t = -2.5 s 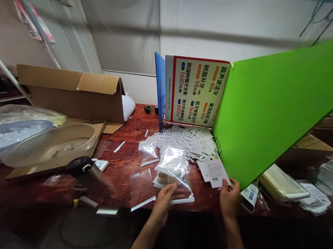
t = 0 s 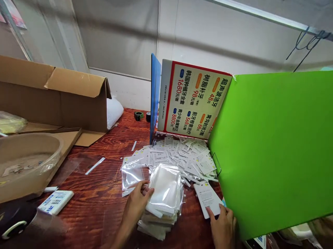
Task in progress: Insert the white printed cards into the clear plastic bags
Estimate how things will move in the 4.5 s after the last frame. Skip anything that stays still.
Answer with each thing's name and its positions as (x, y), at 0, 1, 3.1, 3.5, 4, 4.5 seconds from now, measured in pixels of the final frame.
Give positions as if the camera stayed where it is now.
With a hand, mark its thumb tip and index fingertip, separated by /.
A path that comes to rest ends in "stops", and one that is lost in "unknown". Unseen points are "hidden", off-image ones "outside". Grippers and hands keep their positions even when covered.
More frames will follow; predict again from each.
white printed card: (208, 199) (207, 199) outside outside outside outside
clear plastic bag: (164, 190) (164, 191) outside outside outside outside
left hand: (152, 187)/(150, 183) (148, 191)/(152, 187) outside outside outside outside
right hand: (210, 206)/(219, 204) (212, 201)/(218, 206) outside outside outside outside

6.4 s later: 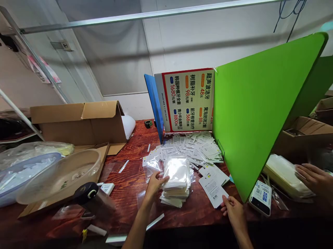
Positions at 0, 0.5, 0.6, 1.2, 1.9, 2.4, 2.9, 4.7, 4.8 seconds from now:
white printed card: (208, 193) (204, 196) (204, 195) (204, 196) (204, 197) outside (195, 224) (213, 174) (214, 175)
clear plastic bag: (175, 172) (174, 171) (175, 171) (173, 214) (178, 231) (180, 220) (188, 220) hidden hidden
left hand: (168, 175)/(162, 172) (166, 172)/(164, 173) (167, 173)/(164, 173) (175, 210)/(173, 219) (177, 223)/(178, 225) (182, 218)/(182, 220) (190, 216)/(191, 213) (168, 207)/(170, 213) (163, 195)/(164, 200)

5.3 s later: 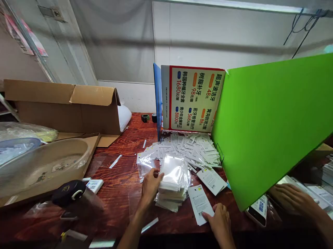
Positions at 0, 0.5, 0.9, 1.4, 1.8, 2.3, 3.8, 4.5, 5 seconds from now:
white printed card: (201, 203) (204, 199) (208, 199) (186, 213) (183, 217) (178, 215) (188, 212) (185, 213) (177, 211)
clear plastic bag: (172, 172) (173, 172) (175, 171) (175, 173) (172, 181) (168, 187) (184, 217) (186, 214) (177, 212)
left hand: (163, 172)/(161, 171) (163, 171)/(163, 172) (165, 170)/(164, 174) (170, 175)/(169, 176) (165, 182)/(165, 181) (157, 186)/(162, 187) (182, 199)/(184, 209) (186, 221)/(188, 219) (183, 227)/(192, 226)
right hand: (204, 205)/(211, 194) (213, 202)/(213, 197) (218, 203)/(215, 205) (198, 205)/(193, 212) (195, 206)/(191, 213) (190, 203)/(186, 211) (199, 222)/(196, 204) (199, 231)/(195, 209) unknown

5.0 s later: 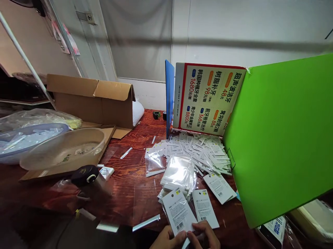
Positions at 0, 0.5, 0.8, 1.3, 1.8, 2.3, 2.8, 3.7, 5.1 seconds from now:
white printed card: (180, 213) (195, 171) (219, 187) (219, 187) (219, 187) (219, 187) (219, 187) (219, 187) hidden
clear plastic bag: (180, 214) (193, 171) hidden hidden hidden hidden hidden hidden hidden
white printed card: (205, 208) (205, 208) (205, 208) (203, 210) (211, 212) outside outside (184, 224) (217, 186)
clear plastic bag: hidden hidden (176, 230) (180, 237) (179, 229) (173, 211) (182, 222) (174, 219) hidden

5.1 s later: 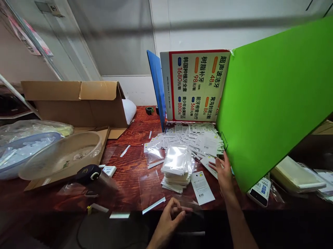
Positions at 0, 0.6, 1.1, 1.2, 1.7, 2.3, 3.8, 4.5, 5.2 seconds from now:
white printed card: (202, 187) (202, 188) (203, 188) (204, 188) (202, 189) (208, 189) (181, 195) (182, 196) (181, 198)
clear plastic bag: (188, 213) (179, 208) (181, 207) (182, 209) (178, 203) (175, 204) (177, 195) (181, 197) (182, 200)
white printed card: hidden hidden hidden hidden hidden hidden (199, 214) (187, 233) (189, 227)
left hand: (187, 211)/(180, 211) (182, 209)/(175, 203) (184, 209)/(177, 202) (184, 208)/(177, 201) (182, 206)/(176, 200) (177, 201)/(173, 194) (174, 189)/(172, 187) (181, 195)/(177, 192) (187, 203)/(183, 198)
right hand: (217, 160)/(222, 154) (205, 197)/(213, 189) (209, 196)/(212, 190) (209, 194)/(214, 189) (206, 196)/(212, 191) (215, 190)/(215, 191) (203, 205)/(204, 211) (194, 210)/(196, 219) (197, 207)/(198, 214)

